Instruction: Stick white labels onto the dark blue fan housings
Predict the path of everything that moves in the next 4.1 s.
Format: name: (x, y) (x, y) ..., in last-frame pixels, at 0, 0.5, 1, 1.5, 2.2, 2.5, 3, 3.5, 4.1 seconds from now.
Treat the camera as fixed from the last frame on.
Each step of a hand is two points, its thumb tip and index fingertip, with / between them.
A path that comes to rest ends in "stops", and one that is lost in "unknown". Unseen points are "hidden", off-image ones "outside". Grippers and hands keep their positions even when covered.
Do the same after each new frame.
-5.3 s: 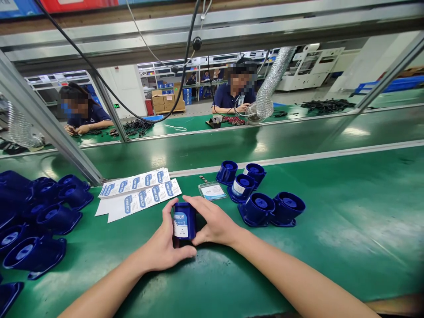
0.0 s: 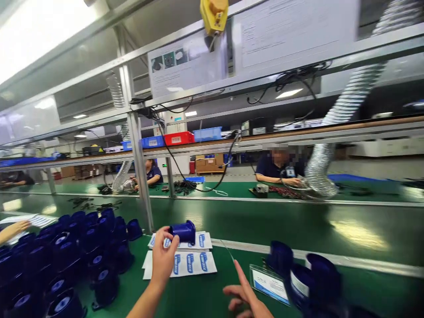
dark blue fan housing: (182, 233) (234, 311) (224, 301) (231, 317) (220, 301) stops
white and blue label: hidden (233, 253) (242, 245) (231, 246) (236, 275) (236, 299) (235, 307) stops
left hand: (175, 236)/(172, 244) outside/(220, 276) outside/(214, 275) outside/(231, 292) (225, 315)/(215, 274) outside/(218, 276) stops

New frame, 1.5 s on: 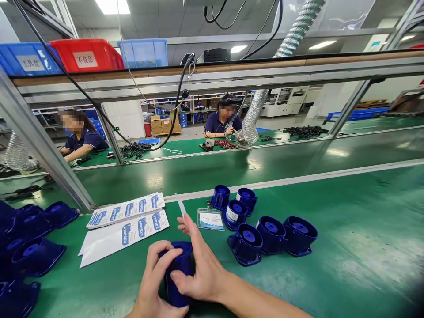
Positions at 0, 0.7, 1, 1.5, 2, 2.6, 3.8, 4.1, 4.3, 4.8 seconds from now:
dark blue fan housing: (179, 272) (169, 258) (167, 258) stops
white and blue label: (180, 205) (184, 232) (183, 252) (183, 259) stops
left hand: (180, 284)/(178, 251) (174, 266)/(164, 236) (170, 271)/(167, 236) (172, 273)/(169, 235) (171, 274)/(170, 235) (172, 273)/(170, 235) (170, 276)/(171, 235) (171, 275)/(171, 235) (171, 276)/(171, 235) (169, 280)/(171, 236)
right hand: (173, 273)/(186, 216) (196, 241)/(195, 234) (190, 247)/(194, 251) (183, 255)/(192, 259) stops

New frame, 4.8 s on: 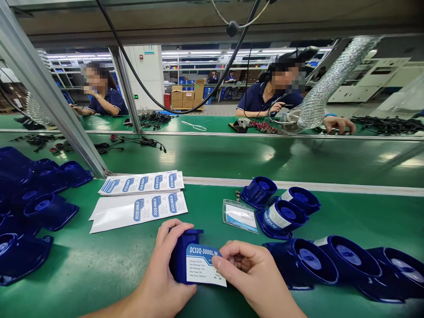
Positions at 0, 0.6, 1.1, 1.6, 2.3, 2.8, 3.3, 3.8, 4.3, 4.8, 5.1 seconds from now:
dark blue fan housing: (185, 256) (186, 256) (198, 266) (197, 266) (189, 231) (196, 236) (194, 245) (197, 250) (195, 250) (195, 252) (195, 254)
white and blue label: (205, 265) (205, 264) (210, 276) (208, 271) (196, 228) (199, 232) (199, 244) (203, 251) (201, 252) (201, 254) (201, 256)
left hand: (184, 275)/(192, 228) (188, 270)/(193, 231) (192, 270)/(208, 246) (196, 269)/(204, 240) (202, 259)/(173, 211) (196, 255)/(180, 213) (190, 257)/(185, 224) (196, 262)/(197, 239) (199, 265)/(191, 240) (199, 271)/(193, 247) (202, 272)/(197, 237)
right hand: (208, 262)/(216, 267) (210, 255)/(215, 237) (194, 272)/(196, 230) (196, 273)/(197, 234) (192, 304)/(208, 212) (202, 271)/(204, 217) (200, 275)/(198, 229) (202, 275)/(200, 231) (201, 278)/(198, 232) (205, 281)/(199, 237) (206, 281)/(199, 238)

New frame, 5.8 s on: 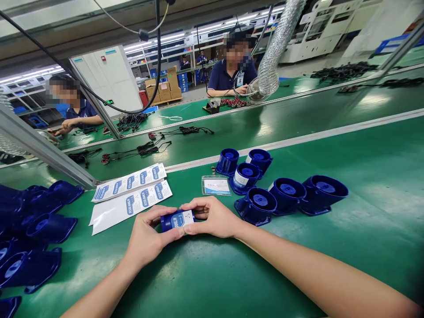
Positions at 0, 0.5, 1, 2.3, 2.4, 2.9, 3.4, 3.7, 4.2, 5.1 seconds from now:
dark blue fan housing: (177, 222) (179, 226) (180, 228) (180, 230) (181, 230) (183, 239) (180, 234) (182, 235) (182, 238) (176, 236)
white and blue label: (182, 220) (186, 227) (185, 231) (185, 231) (186, 231) (186, 242) (183, 235) (185, 233) (186, 244) (177, 243)
left hand: (185, 229)/(178, 213) (184, 223)/(178, 211) (180, 211)/(175, 196) (174, 213)/(177, 202) (177, 218)/(178, 204) (170, 220)/(177, 201) (171, 216)/(176, 199) (172, 218)/(176, 199) (175, 219)/(175, 197) (154, 227)/(163, 196)
right hand: (186, 235)/(181, 211) (185, 228)/(181, 214) (184, 223)/(183, 218) (178, 255)/(169, 218) (176, 256)/(168, 221) (177, 218)/(179, 224) (175, 254)/(171, 233) (174, 252)/(168, 234) (171, 233)/(170, 226) (183, 226)/(172, 216)

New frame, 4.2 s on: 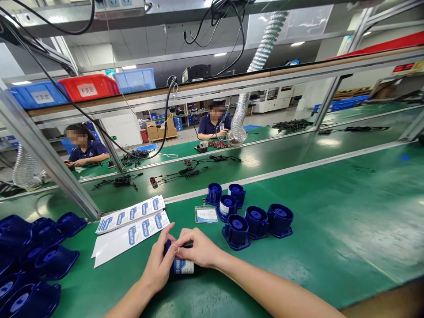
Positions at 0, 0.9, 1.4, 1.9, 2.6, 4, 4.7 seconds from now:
dark blue fan housing: (180, 261) (175, 257) (178, 245) (177, 244) (180, 239) (185, 256) (247, 229)
white and blue label: (184, 266) (177, 263) (175, 249) (176, 250) (177, 245) hidden hidden
left hand: (174, 242)/(174, 224) (159, 246)/(165, 222) (163, 233)/(171, 223) (170, 237)/(167, 226) (169, 235)/(162, 220) unknown
right hand: (171, 254)/(170, 250) (182, 245)/(171, 241) (186, 241)/(175, 219) (184, 242)/(178, 226) (187, 237)/(181, 223) (179, 270)/(171, 233) (212, 226)/(208, 208)

